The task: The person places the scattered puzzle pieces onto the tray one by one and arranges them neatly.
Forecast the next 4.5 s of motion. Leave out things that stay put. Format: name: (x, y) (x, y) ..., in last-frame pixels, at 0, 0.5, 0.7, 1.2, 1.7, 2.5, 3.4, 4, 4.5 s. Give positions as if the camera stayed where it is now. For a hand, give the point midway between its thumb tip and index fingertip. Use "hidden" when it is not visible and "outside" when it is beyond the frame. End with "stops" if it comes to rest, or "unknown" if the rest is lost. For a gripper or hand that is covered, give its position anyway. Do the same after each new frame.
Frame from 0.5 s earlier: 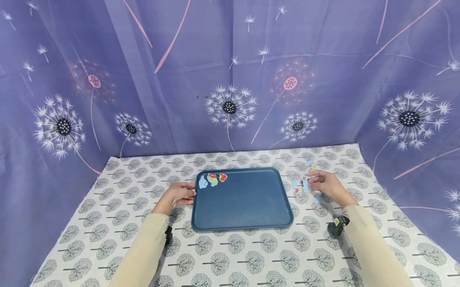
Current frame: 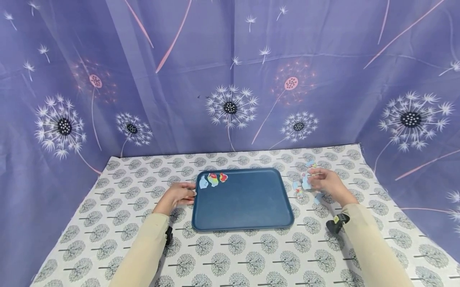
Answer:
light blue puzzle piece with pink marks: (305, 183) (292, 173) (286, 172) (269, 171) (254, 172) (233, 174) (231, 178) stops
right hand: (311, 177) (297, 169) (291, 168) (274, 166) (258, 167) (238, 170) (236, 175) (238, 176) (246, 168)

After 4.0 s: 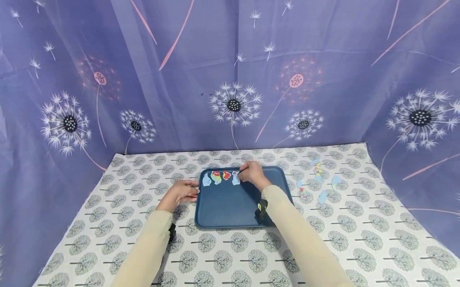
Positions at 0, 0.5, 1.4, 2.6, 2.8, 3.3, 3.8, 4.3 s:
blue puzzle piece with red patterned end: (300, 187) (300, 187) (300, 187) (300, 187) (300, 186) (300, 185) (301, 183) (286, 175)
right hand: (241, 174) (250, 166) (289, 167) (303, 187) (302, 187) (303, 183) (303, 178) (289, 171)

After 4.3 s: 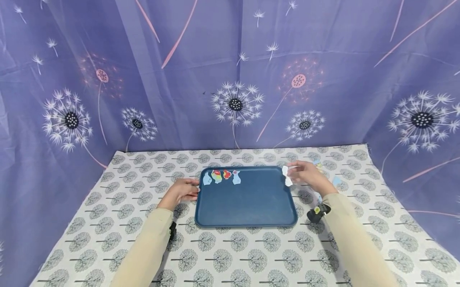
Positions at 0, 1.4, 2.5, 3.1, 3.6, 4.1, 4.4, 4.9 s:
blue puzzle piece with red patterned end: (287, 175) (247, 176) stops
right hand: (290, 171) (250, 171) (251, 171) (266, 165) (288, 162) (317, 165) (324, 170) (322, 175)

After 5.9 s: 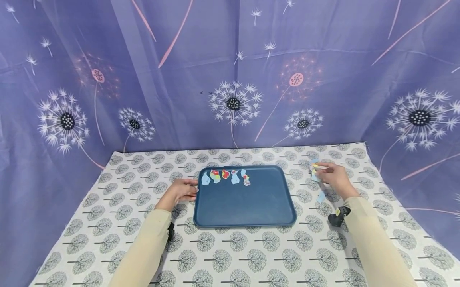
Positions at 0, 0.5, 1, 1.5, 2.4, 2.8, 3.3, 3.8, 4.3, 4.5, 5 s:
blue puzzle piece with yellow patterned top: (315, 173) (307, 168) (290, 163) (271, 164) (256, 175) stops
right hand: (319, 169) (311, 164) (293, 160) (276, 160) (260, 172) (258, 173) (259, 174) (263, 166) (285, 158) (298, 155) (317, 154)

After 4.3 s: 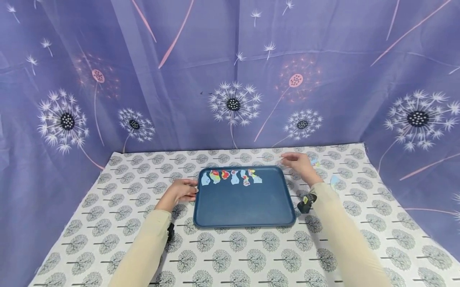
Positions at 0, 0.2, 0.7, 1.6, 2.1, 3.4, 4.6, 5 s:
small blue puzzle piece with yellow tip: (315, 162) hidden hidden (314, 162) (313, 165) (304, 165) (277, 164) (267, 168)
right hand: (285, 158) (297, 156) (317, 155) (316, 161) (316, 164) (309, 161) (283, 161) (272, 165)

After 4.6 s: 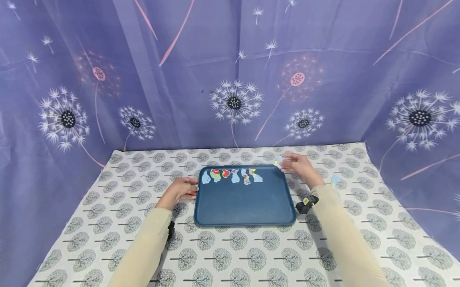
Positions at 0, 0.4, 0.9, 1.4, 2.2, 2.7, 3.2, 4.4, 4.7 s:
small blue puzzle piece with yellow tip: (278, 163) (268, 167) (266, 171) stops
right hand: (284, 160) (273, 164) (270, 168) (270, 169) (270, 168) (286, 159) (311, 161) (339, 178) (338, 179)

